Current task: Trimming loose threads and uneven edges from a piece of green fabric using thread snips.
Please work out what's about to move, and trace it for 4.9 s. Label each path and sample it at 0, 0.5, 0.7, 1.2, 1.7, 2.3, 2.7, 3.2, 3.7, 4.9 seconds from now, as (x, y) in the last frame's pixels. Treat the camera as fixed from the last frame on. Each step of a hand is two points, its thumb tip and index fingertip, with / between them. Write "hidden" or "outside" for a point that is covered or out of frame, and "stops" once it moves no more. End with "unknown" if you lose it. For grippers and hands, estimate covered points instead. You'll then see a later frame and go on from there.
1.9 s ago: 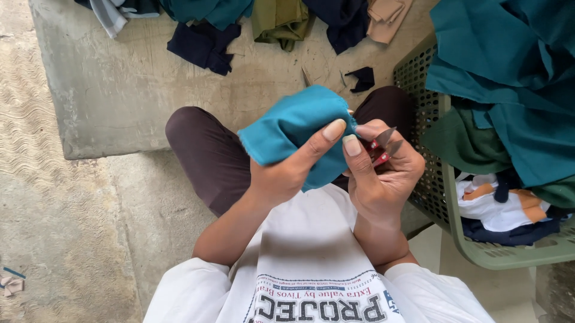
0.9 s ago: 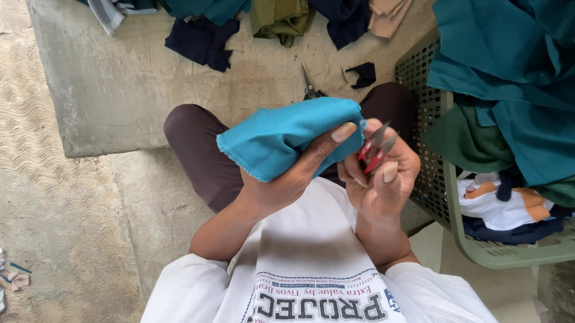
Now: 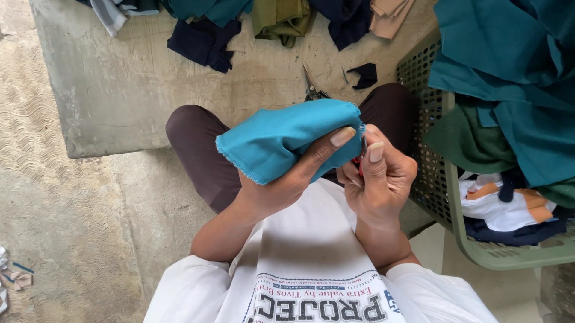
teal fabric piece: (287, 136) (290, 141) (292, 141) (295, 141) (298, 142) (300, 141) (300, 141) (302, 140) stops
red-handled thread snips: (360, 156) (361, 153) (362, 154) (367, 151) (367, 153) (369, 149) (370, 149) (371, 149) (373, 150) hidden
left hand: (345, 137)/(344, 117) (348, 132)/(350, 116) (351, 130)/(354, 113) (355, 130)/(357, 116) (360, 134)/(360, 120) (362, 136)/(364, 118) (362, 136)/(362, 117) (362, 136)/(358, 136) (358, 142)/(363, 130) (369, 138)/(363, 131)
right hand: (373, 154)/(356, 131) (373, 150)/(355, 134) (371, 149)/(356, 133) (381, 153)/(361, 131) (377, 147)/(361, 133) (378, 151)/(367, 126) (377, 147)/(362, 132) (380, 146)/(366, 126) (381, 149)/(369, 127) (380, 148)/(368, 132)

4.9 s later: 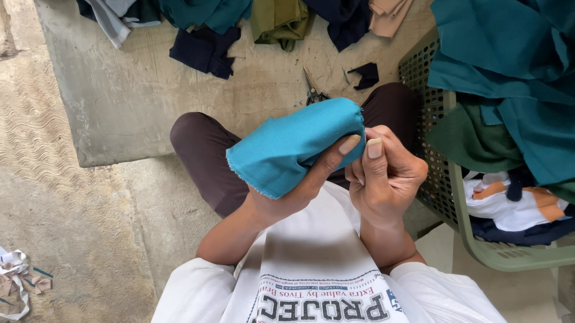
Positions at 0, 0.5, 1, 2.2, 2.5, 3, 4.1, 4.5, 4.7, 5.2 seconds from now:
red-handled thread snips: hidden hidden hidden (367, 145) (368, 145) (370, 145) (368, 146) (394, 143) (377, 157) (371, 167)
left hand: (355, 141)/(349, 134) (351, 141)/(344, 146) (353, 138)/(349, 130) (351, 142)/(350, 129) (352, 144)/(350, 137) (356, 143)/(353, 131) (355, 144)/(353, 133) (334, 155)/(327, 145) (332, 170)/(323, 137) (314, 178)/(303, 181)
right hand: (372, 149)/(360, 134) (372, 151)/(362, 132) (371, 153)/(364, 134) (375, 155)/(370, 134) (374, 152)/(368, 133) (377, 154)/(371, 135) (374, 154)/(368, 135) (395, 162)/(383, 106) (347, 161)/(345, 138) (330, 161)/(342, 158)

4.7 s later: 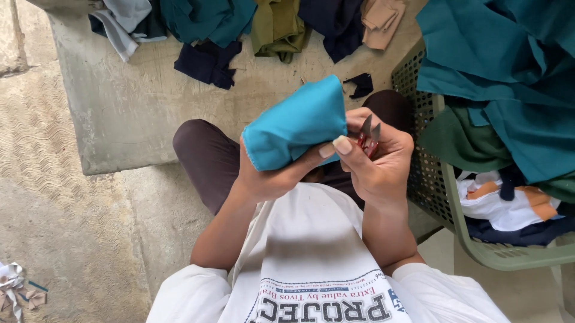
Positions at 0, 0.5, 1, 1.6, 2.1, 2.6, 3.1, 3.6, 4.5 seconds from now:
teal fabric piece: (296, 122) (288, 127) (271, 138) (267, 126) (268, 126) (264, 120) (266, 121) (255, 105) (267, 117)
red-handled thread snips: (367, 139) (363, 153) (377, 148) (376, 143) (351, 144) (366, 125) (401, 107) (330, 143) (347, 142)
left hand: (325, 150)/(316, 117) (308, 155)/(297, 159) (291, 147)/(268, 177) (278, 150)/(276, 146) (287, 143)/(292, 131) (281, 128)/(285, 114) (282, 135)/(288, 131) (278, 119)/(270, 134) (300, 144)/(289, 124)
right hand: (340, 144)/(338, 122) (324, 148)/(335, 145) (354, 136)/(344, 140) (347, 130)/(338, 129) (313, 129)/(314, 130) (335, 109)/(331, 110) (378, 82)/(378, 92) (345, 138)/(326, 115) (316, 134)/(317, 131)

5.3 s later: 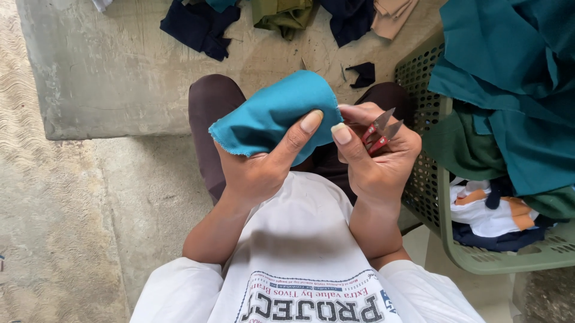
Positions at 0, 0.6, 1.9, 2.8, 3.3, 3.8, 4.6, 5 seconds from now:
teal fabric piece: (279, 115) (284, 114) (287, 99) (286, 104) (287, 104) (291, 104) (296, 105) (298, 106)
red-handled thread snips: (378, 135) (383, 130) (352, 152) (347, 157) (349, 161) (352, 159) (355, 159) (357, 158)
left hand: (311, 127)/(303, 111) (308, 120)/(300, 123) (328, 129)/(311, 113) (331, 133)/(311, 122) (332, 135)/(308, 130) (337, 136)/(315, 135) (340, 138)/(322, 131) (342, 138)/(325, 129)
right hand: (339, 133)/(346, 109) (353, 123)/(350, 119) (364, 148)/(345, 128) (362, 152)/(338, 143) (360, 153)/(340, 146) (368, 153)/(345, 165) (368, 151)/(347, 149) (371, 153)/(351, 160)

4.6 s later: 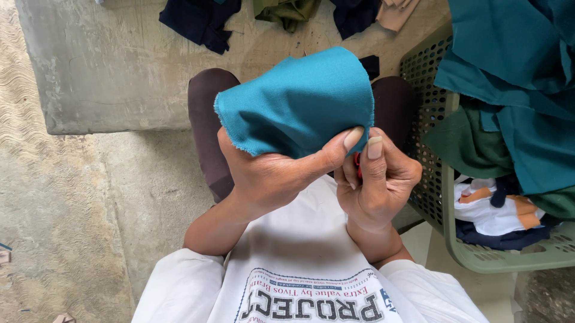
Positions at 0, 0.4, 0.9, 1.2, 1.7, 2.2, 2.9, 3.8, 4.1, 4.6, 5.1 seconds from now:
teal fabric piece: (299, 104) (301, 104) (305, 106) (306, 106) (309, 107) (312, 109) (316, 111) (323, 114) stops
red-handled thread snips: (359, 160) (361, 158) (362, 160) (362, 161) (365, 159) (365, 161) (372, 157) (371, 166) (374, 162) stops
left hand: (344, 138)/(326, 131) (347, 139)/(329, 129) (347, 140)/(326, 131) (348, 141)/(328, 132) (351, 141)/(334, 137) (356, 145)/(340, 133) (359, 145)/(339, 143) (366, 153)/(346, 139) (365, 154)/(345, 143) (366, 155)/(347, 136) (367, 157)/(349, 138)
right hand: (373, 151)/(351, 149) (376, 154)/(355, 160) (378, 150)/(354, 155) (379, 153)/(356, 158) (387, 155)/(371, 184) (384, 152)/(364, 171) (394, 158)/(371, 178) (392, 152)/(363, 164) (394, 157)/(376, 185) (397, 157)/(370, 149) (399, 157)/(366, 161)

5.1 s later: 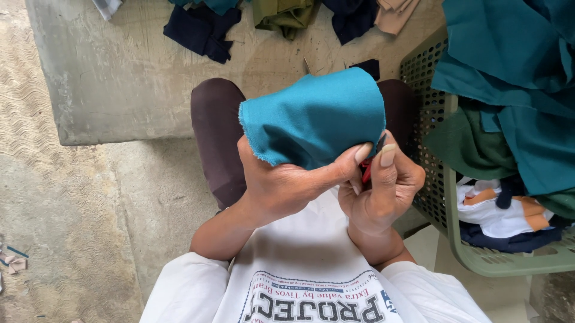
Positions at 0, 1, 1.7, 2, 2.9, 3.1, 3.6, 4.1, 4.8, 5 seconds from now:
teal fabric piece: (314, 118) (320, 120) (325, 123) (325, 124) (326, 123) (326, 122) (322, 119) (312, 115) (295, 84) (305, 86)
red-handled thread snips: (370, 162) (373, 164) (373, 172) (374, 169) (374, 170) (372, 171) (404, 147) (437, 136) (393, 145) (411, 141)
left hand: (356, 157)/(337, 139) (358, 160)/(337, 137) (362, 162)/(339, 135) (363, 164)/(342, 130) (361, 163)/(340, 126) (362, 162)/(340, 125) (358, 159)/(335, 121) (346, 157)/(322, 137) (337, 122)/(303, 107) (344, 125)/(312, 118)
right hand: (391, 157)/(359, 162) (392, 156)/(372, 183) (396, 153)/(372, 181) (399, 156)/(375, 184) (399, 154)/(375, 185) (397, 152)/(374, 181) (382, 147)/(389, 129) (412, 125)/(401, 122) (359, 146)/(363, 124) (367, 133)/(375, 114)

